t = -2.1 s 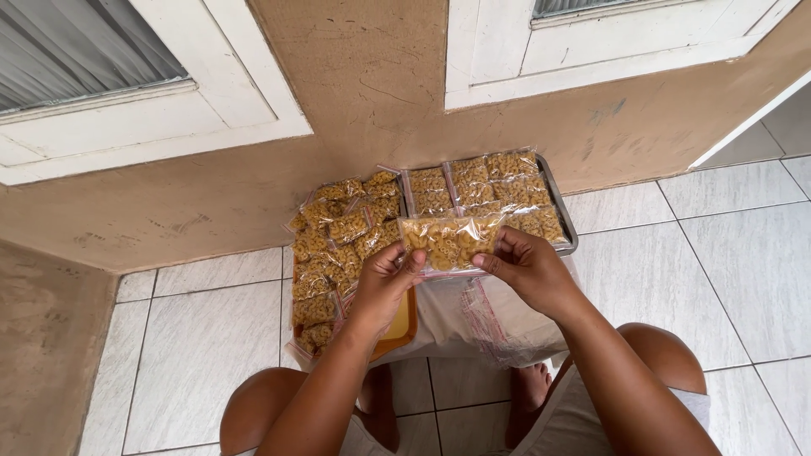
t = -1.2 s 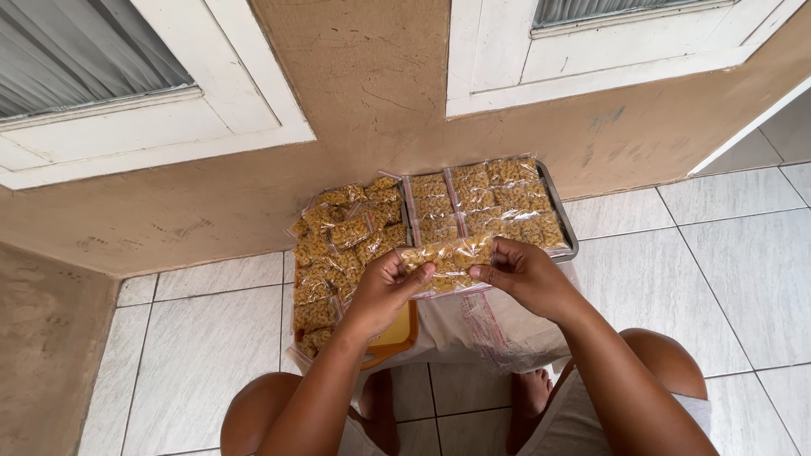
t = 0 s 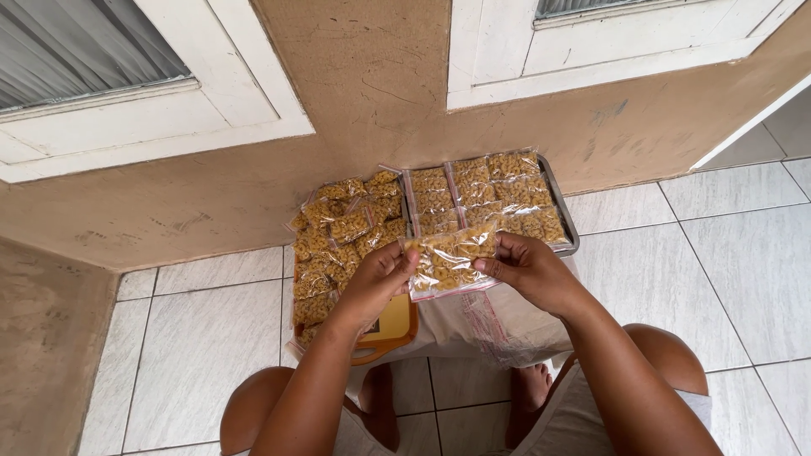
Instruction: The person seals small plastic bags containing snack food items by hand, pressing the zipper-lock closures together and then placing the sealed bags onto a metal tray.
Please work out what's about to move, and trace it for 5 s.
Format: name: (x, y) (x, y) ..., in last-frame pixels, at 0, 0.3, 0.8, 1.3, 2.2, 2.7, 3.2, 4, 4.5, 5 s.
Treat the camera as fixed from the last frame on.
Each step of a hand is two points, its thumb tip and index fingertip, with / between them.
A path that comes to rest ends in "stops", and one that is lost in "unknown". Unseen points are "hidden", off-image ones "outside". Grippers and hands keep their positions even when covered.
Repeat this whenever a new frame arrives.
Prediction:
left hand: (412, 256)/(420, 247) (426, 268)/(425, 252) (436, 277)/(434, 255) (433, 271)/(436, 259) (436, 276)/(436, 255) (437, 272)/(430, 243) (442, 283)/(431, 274) (425, 275)/(420, 280) stops
right hand: (480, 265)/(487, 272) (478, 265)/(489, 273) (474, 259)/(482, 266) (479, 260)/(476, 259) (477, 266)/(471, 256) (479, 269)/(479, 263) (471, 276)/(483, 267) (480, 266)/(489, 265) stops

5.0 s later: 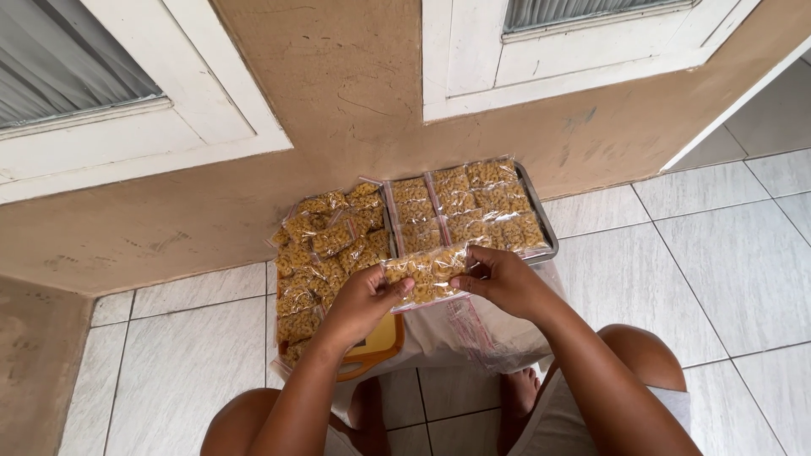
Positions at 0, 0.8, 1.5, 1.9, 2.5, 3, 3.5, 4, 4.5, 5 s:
large zip bag filled with snack packets: (426, 276) (431, 292) (436, 285) (446, 291) (459, 271) (488, 213) (490, 177) (490, 182) stops
left hand: (402, 285)/(398, 294) (409, 306)/(408, 287) (412, 288)/(409, 299) (417, 287)/(413, 294) (432, 272)/(428, 266) (465, 211)/(455, 204) (474, 173)/(468, 167) (476, 175)/(463, 170) (473, 174)/(463, 160) (482, 191)/(472, 170)
right hand: (456, 283)/(467, 278) (451, 302)/(461, 300) (458, 297)/(459, 292) (472, 303)/(463, 284) (496, 279)/(493, 268) (520, 206)/(520, 191) (518, 167)/(518, 157) stops

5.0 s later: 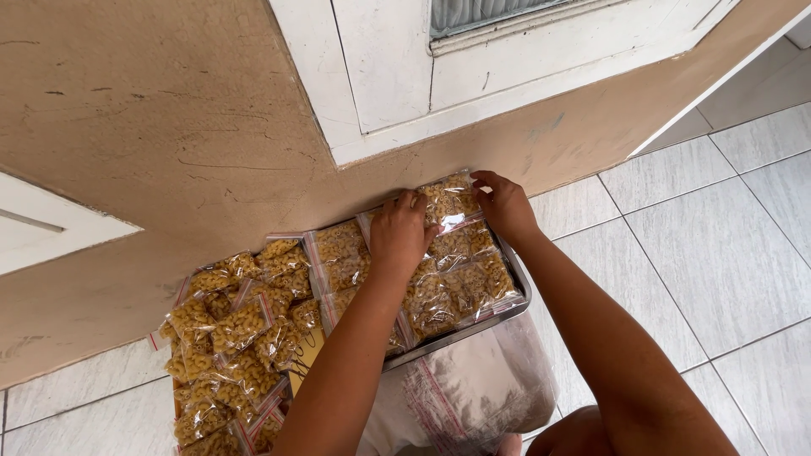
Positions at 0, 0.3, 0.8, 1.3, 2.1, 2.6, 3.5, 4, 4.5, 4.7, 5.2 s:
large clear zip bag: hidden hidden hidden hidden hidden hidden hidden (461, 380) (429, 414) (397, 439) (379, 452)
left hand: (434, 227)/(419, 201) (429, 230)/(418, 202) (427, 231)/(420, 205) (432, 228)/(428, 206) (437, 229)/(425, 202) (422, 251)/(418, 226) outside/(379, 437) outside/(369, 425) outside/(371, 428) (346, 445)/(352, 418) outside/(339, 435)
right hand: (480, 193)/(472, 178) (472, 201)/(464, 184) (461, 208)/(455, 192) (453, 217)/(449, 205) (456, 210)/(445, 196) (498, 206)/(488, 185) (486, 400)/(476, 372) (475, 389)/(469, 358) (468, 404)/(469, 392) (445, 427)/(444, 417) (410, 437)/(408, 440)

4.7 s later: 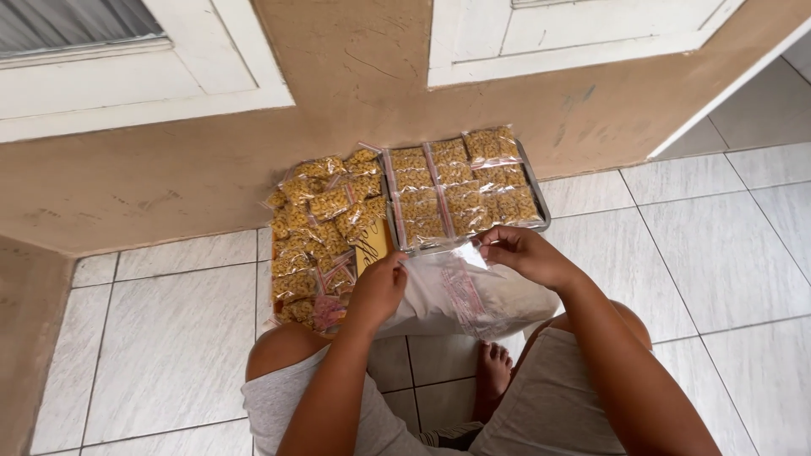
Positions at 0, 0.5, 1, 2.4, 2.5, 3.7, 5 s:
large clear zip bag: (444, 270) (434, 263) (429, 260) (423, 261) (423, 260) (431, 268) (430, 267)
left hand: (404, 274)/(409, 262) (413, 266)/(405, 252) (419, 273)/(410, 248) (400, 264)/(401, 248) (402, 263)/(400, 246) (381, 245)/(415, 241) (398, 250)/(421, 239)
right hand: (484, 253)/(482, 252) (459, 251)/(457, 256) (445, 279)/(447, 268) (454, 255)/(448, 248) (457, 254)/(448, 251) (455, 264)/(444, 262) (449, 268)/(432, 265)

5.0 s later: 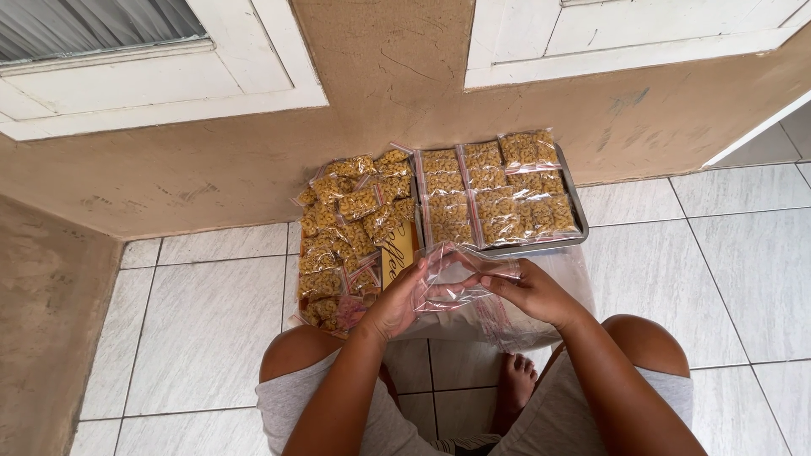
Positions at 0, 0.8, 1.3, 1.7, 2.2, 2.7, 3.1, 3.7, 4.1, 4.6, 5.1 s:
large clear zip bag: (459, 277) (457, 278) (449, 272) (390, 253) (296, 248) (293, 249) (296, 248) (344, 237) (364, 234) stops
small yellow snack packet: (362, 280) (362, 280) (362, 280) (362, 280) (362, 280) (356, 284) (373, 273) (424, 245) (501, 219) (491, 231) (495, 228)
left hand: (426, 258)/(450, 245) (424, 258)/(452, 248) (411, 250)/(443, 244) (352, 237)/(387, 223) (243, 253)/(285, 227) (235, 258)/(279, 230) (242, 256)/(286, 228) (292, 240)/(336, 215) (314, 236)/(356, 214) stops
right hand: (479, 281)/(461, 276) (481, 278)/(466, 284) (514, 249)/(491, 254) (503, 243)/(488, 244) (440, 268)/(431, 276) (365, 288)/(376, 282) (394, 274)/(392, 274) (446, 242)/(435, 244) (538, 200)/(506, 208) (491, 229)/(502, 204) (483, 247)/(506, 209)

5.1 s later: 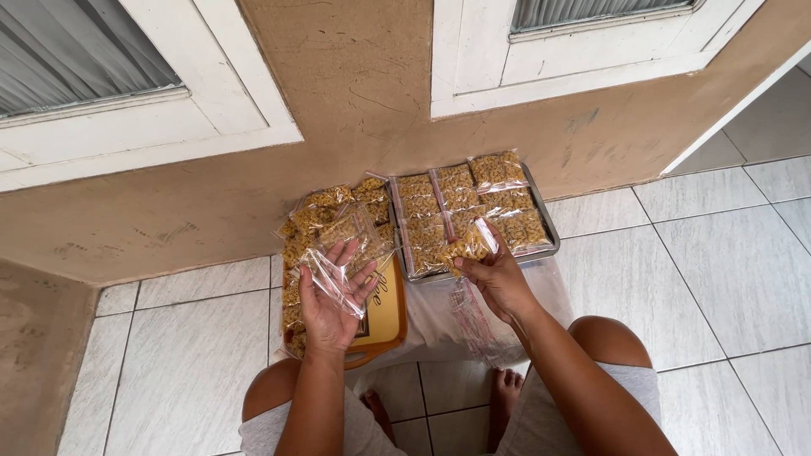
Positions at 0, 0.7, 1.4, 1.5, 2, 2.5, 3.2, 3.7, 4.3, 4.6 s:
large clear zip bag: (345, 262) (344, 263) (348, 265) (350, 264) (350, 264) (372, 271) (422, 286) (436, 285) stops
small yellow snack packet: (470, 246) (470, 251) (472, 244) (474, 245) (477, 245) (480, 241) (436, 274) (426, 287) (424, 294) (420, 296)
left hand: (298, 267)/(340, 243) (298, 268)/(340, 242) (300, 268)/(343, 244) (302, 268)/(343, 243) (303, 267)/(345, 242) (324, 266)/(366, 247) (384, 276)/(407, 264) (397, 286)/(417, 271) (407, 283)/(418, 262) (406, 285)/(417, 263)
right hand: (460, 265)/(480, 227) (466, 254)/(466, 241) (465, 259)/(469, 247) (461, 264)/(464, 245) (466, 255)/(467, 246) (489, 234)/(479, 243) (449, 264)/(451, 266) (454, 276)/(451, 277) (450, 287)/(443, 272) (450, 292)/(438, 281)

